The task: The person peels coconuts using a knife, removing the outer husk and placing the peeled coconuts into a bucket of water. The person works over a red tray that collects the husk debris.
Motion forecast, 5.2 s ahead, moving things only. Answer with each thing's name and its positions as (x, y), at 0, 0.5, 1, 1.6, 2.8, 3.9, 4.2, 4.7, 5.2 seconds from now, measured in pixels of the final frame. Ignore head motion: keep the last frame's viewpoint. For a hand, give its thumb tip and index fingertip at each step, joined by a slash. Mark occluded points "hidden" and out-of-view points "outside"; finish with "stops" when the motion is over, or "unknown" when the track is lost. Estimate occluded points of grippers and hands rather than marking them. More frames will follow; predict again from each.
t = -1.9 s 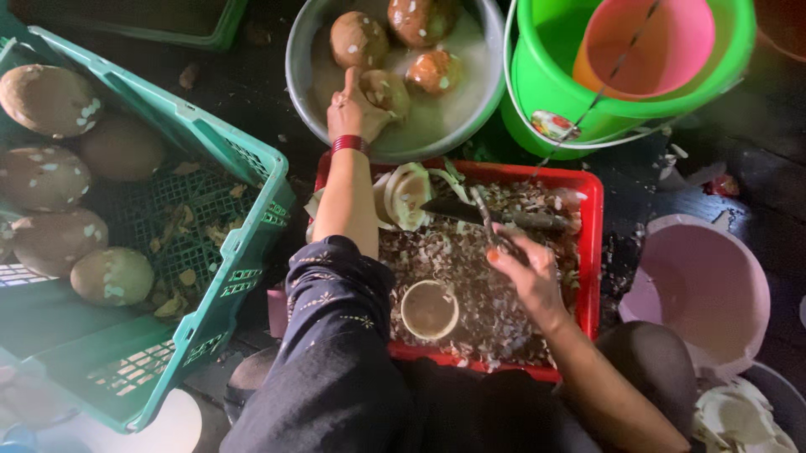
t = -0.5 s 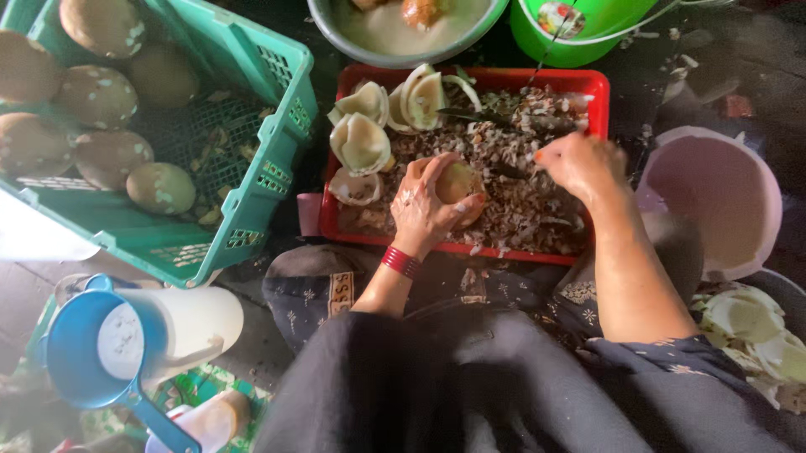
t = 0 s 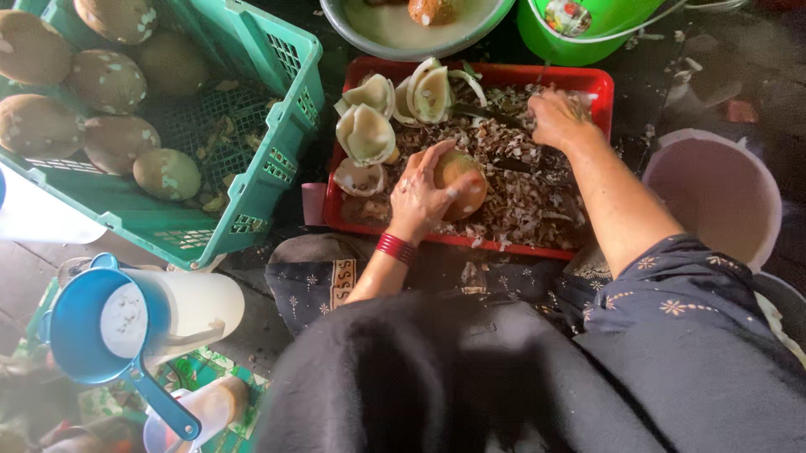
brown shelled coconut: (458, 184) (460, 176) (458, 167) (461, 173) (458, 185) (457, 171) stops
large knife with wooden handle: (516, 120) (504, 140) (480, 192) (488, 158) (519, 215) (507, 211) (509, 219) (550, 165) (508, 230)
left hand: (476, 184)/(450, 142) (476, 212)/(446, 141) (476, 200)/(445, 138) (478, 197)/(446, 138) (471, 219)/(443, 146) (463, 194)/(452, 146) (471, 203)/(428, 134) (468, 209)/(440, 135) (475, 210)/(427, 144)
right hand: (537, 132)/(530, 107) (519, 154)/(517, 132) (472, 199)/(493, 143) (479, 168)/(498, 143) (489, 164)/(493, 162) (480, 153)/(481, 152) (485, 159)/(481, 170) (554, 101)/(525, 101) (492, 172)/(487, 181)

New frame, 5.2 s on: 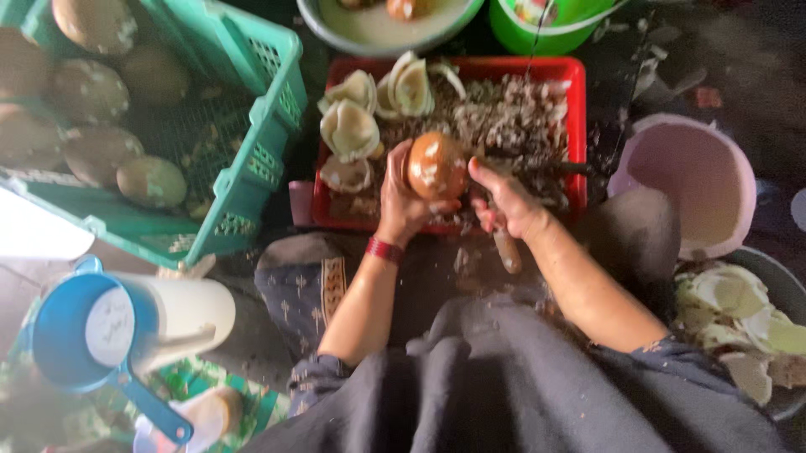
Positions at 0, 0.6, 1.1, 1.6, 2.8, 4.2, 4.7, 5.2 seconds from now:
large knife with wooden handle: (494, 220) (495, 100) stops
slim dark-handled peeling knife: (557, 167) (557, 167) (551, 146) (544, 125) (482, 122) (421, 162) (448, 140) (453, 140)
left hand: (460, 202)/(410, 142) (463, 192)/(427, 134) (456, 199)/(406, 146) (452, 187)/(400, 137) (457, 199)/(409, 133) (452, 190)/(423, 141) (449, 205)/(433, 148) (453, 194)/(434, 135)
right hand: (474, 165)/(470, 176) (520, 150)/(518, 134) (533, 160)/(526, 149) (512, 156)/(506, 135) (480, 135)/(467, 143) (446, 162)/(444, 153) (451, 155)/(444, 158) (451, 153)/(448, 155)

